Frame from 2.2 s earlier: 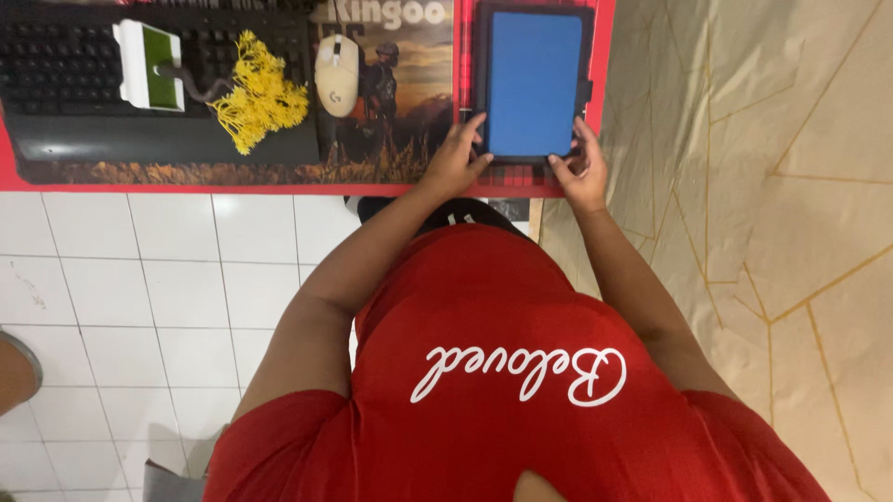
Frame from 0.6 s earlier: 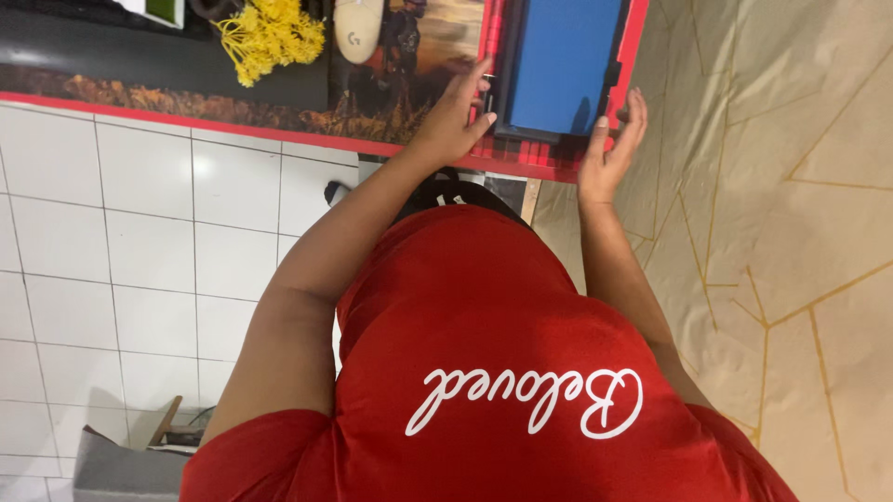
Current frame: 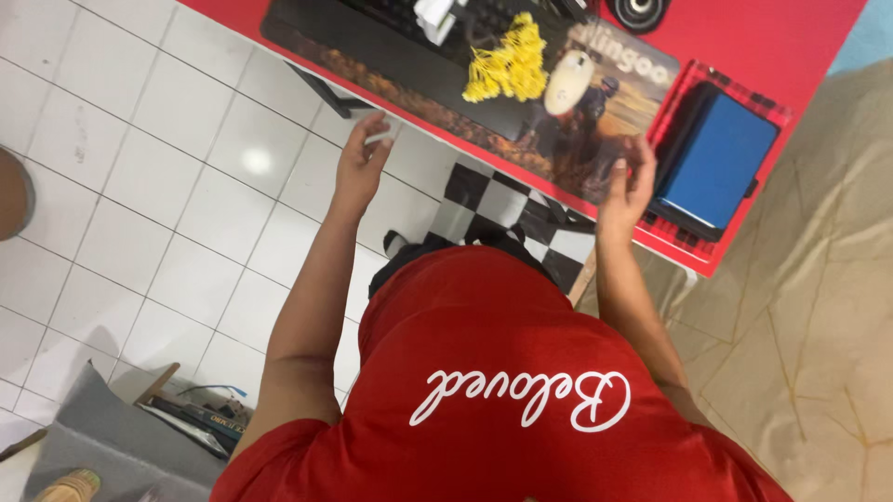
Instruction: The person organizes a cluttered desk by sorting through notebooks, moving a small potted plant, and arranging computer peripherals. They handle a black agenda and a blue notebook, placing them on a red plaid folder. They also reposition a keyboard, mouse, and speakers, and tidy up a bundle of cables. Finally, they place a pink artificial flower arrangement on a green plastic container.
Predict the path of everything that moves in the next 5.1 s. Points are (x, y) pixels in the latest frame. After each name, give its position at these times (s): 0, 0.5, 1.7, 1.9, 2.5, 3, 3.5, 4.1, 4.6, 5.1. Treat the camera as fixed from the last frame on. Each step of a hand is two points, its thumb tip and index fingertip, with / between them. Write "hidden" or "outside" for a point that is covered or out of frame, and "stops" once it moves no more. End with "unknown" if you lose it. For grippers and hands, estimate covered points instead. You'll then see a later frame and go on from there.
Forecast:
yellow artificial plant in white pot: (486, 49) (486, 49) outside outside outside outside outside outside (433, 130) (366, 375)
left hand: (389, 141)/(384, 111) (244, 178)/(238, 158) outside outside outside outside outside outside (299, 77)/(350, 38) (290, 337)/(354, 332)
right hand: (621, 160)/(639, 137) (401, 121)/(399, 102) outside outside outside outside outside outside (293, 104)/(345, 96) (266, 365)/(310, 391)

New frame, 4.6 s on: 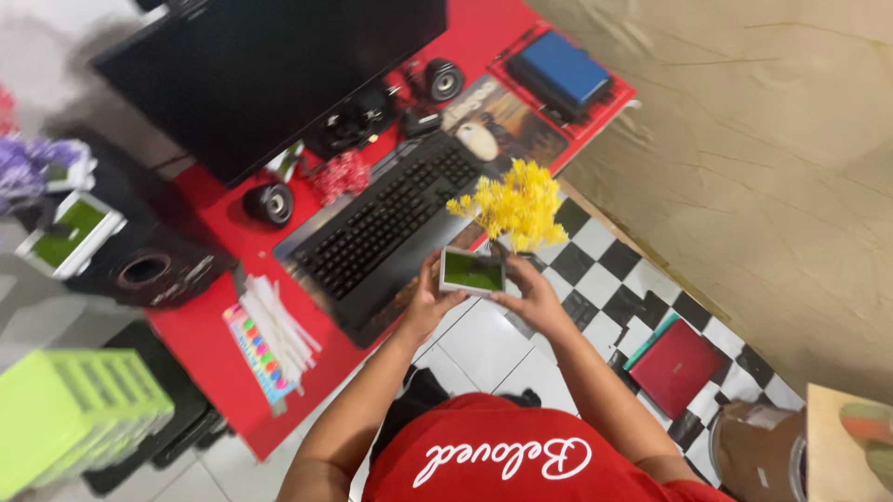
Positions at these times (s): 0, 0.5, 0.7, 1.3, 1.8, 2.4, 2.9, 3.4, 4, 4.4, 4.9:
yellow artificial plant in white pot: (501, 230) (743, 375) (849, 461) outside outside outside outside outside outside outside outside
left hand: (463, 293)/(443, 250) (657, 388)/(658, 336) (736, 447)/(749, 396) outside outside outside outside outside outside outside outside
right hand: (490, 297)/(495, 258) (680, 418)/(709, 389) (764, 486)/(793, 467) outside outside outside outside outside outside outside outside

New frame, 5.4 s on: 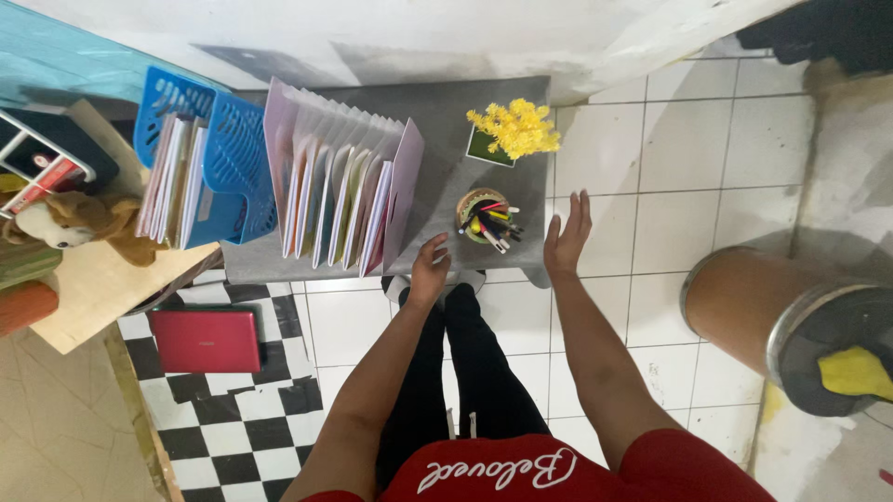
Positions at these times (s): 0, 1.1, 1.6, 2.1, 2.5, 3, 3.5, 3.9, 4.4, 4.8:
left hand: (448, 259)/(444, 236) (321, 455)/(300, 430) outside outside outside outside outside outside outside outside
right hand: (557, 218)/(574, 197) (446, 391)/(431, 362) outside outside outside outside outside outside outside outside

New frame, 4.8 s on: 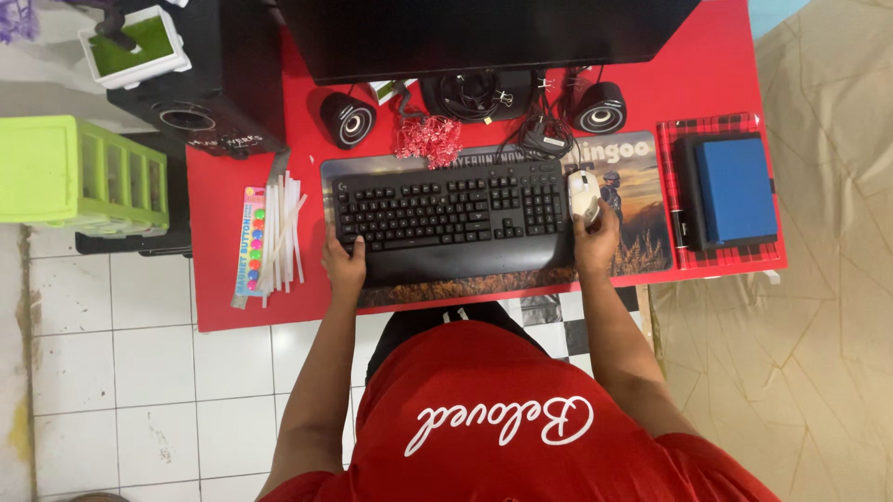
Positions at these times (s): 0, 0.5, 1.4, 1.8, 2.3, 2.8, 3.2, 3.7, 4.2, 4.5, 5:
black keyboard: (452, 220) (450, 223) (460, 226) (472, 227) (474, 227) (483, 225) stops
white computer mouse: (585, 197) (599, 190) (609, 183) stops
small round black speaker: (599, 110) (599, 110) (599, 110) (599, 110) (599, 110) (601, 106) (637, 96) (643, 100) stops
left hand: (361, 238)/(330, 223) (357, 229)/(327, 217) (367, 228)/(344, 228) (381, 228)/(356, 229) (391, 220)/(346, 220) (489, 194)/(454, 171) (524, 180)/(497, 153) (527, 178)/(503, 153) (522, 182)/(499, 157) (506, 189)/(483, 164) (378, 169)/(351, 145)
right hand: (575, 218)/(600, 199) (589, 208)/(619, 192) (571, 233)/(578, 217) (597, 220)/(612, 215) (614, 135)/(638, 98) (611, 122)/(621, 82) (649, 109)/(655, 71) (659, 111)/(662, 74) (661, 116)/(667, 71) (669, 103)/(689, 61) (529, 163)/(528, 157)

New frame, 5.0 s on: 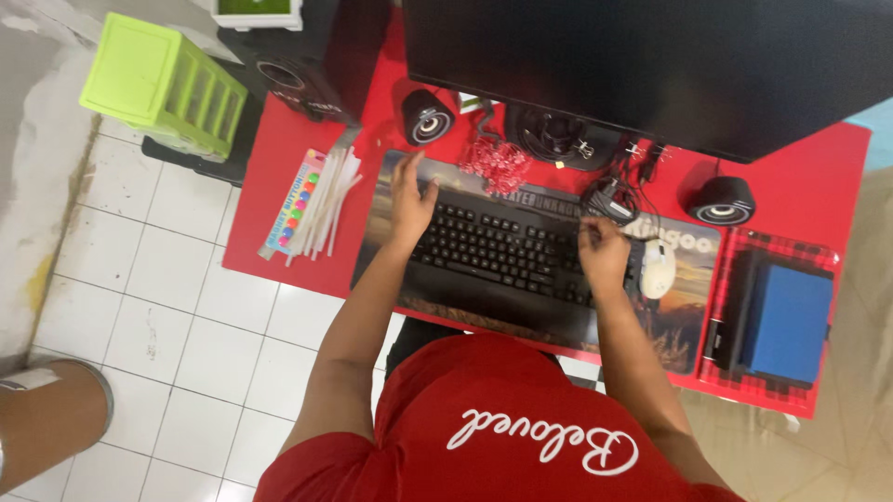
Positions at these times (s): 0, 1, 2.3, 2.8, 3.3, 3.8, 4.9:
small round black speaker: (427, 117) (427, 117) (427, 117) (431, 117) (445, 129) (447, 132) (455, 132)
pink artificial plant in white pot: (491, 149) (482, 141) (299, 211) (313, 188) stops
left hand: (436, 180)/(420, 150) (417, 153)/(389, 105) (276, 180)/(265, 163) (423, 135)/(397, 88) (430, 140)/(427, 102) (429, 157)/(417, 123) (433, 174)/(426, 130)
right hand: (585, 226)/(586, 220) (493, 172)/(508, 133) (375, 235)/(369, 212) (478, 244)/(478, 228) (499, 253)/(498, 234) (471, 186)/(484, 148) (463, 184)/(482, 144)

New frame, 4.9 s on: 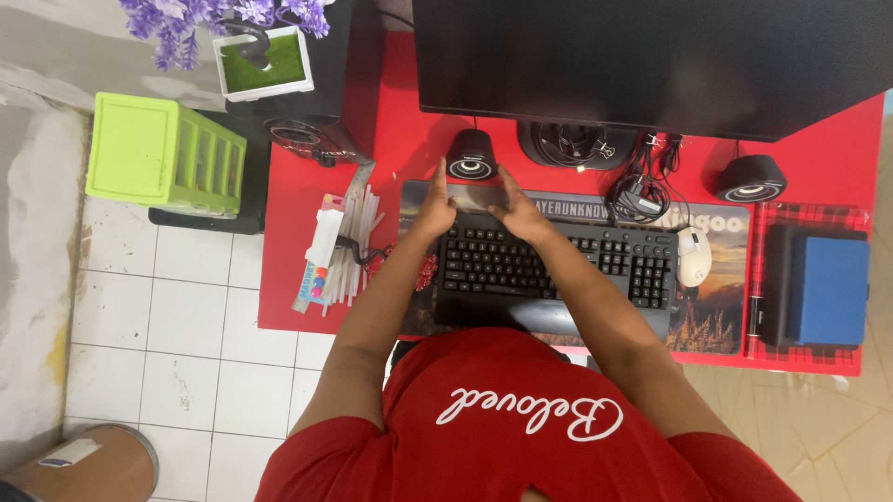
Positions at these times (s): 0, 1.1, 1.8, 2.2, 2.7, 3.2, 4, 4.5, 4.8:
small round black speaker: (470, 155) (470, 156) (454, 154) (441, 151) stops
left hand: (452, 199)/(439, 156) (448, 201)/(435, 159) (439, 198)/(422, 159) (431, 194)/(409, 156) (429, 195)/(407, 154) (429, 196)/(408, 156) (441, 193)/(422, 154) (558, 203)/(571, 185) (586, 211)/(599, 193)
right hand: (489, 208)/(501, 164) (494, 211)/(506, 169) (477, 208)/(486, 162) (461, 205)/(472, 158) (459, 209)/(470, 159) (460, 210)/(470, 158) (518, 207)/(516, 191) (652, 208)/(658, 188) (615, 209)/(660, 160)

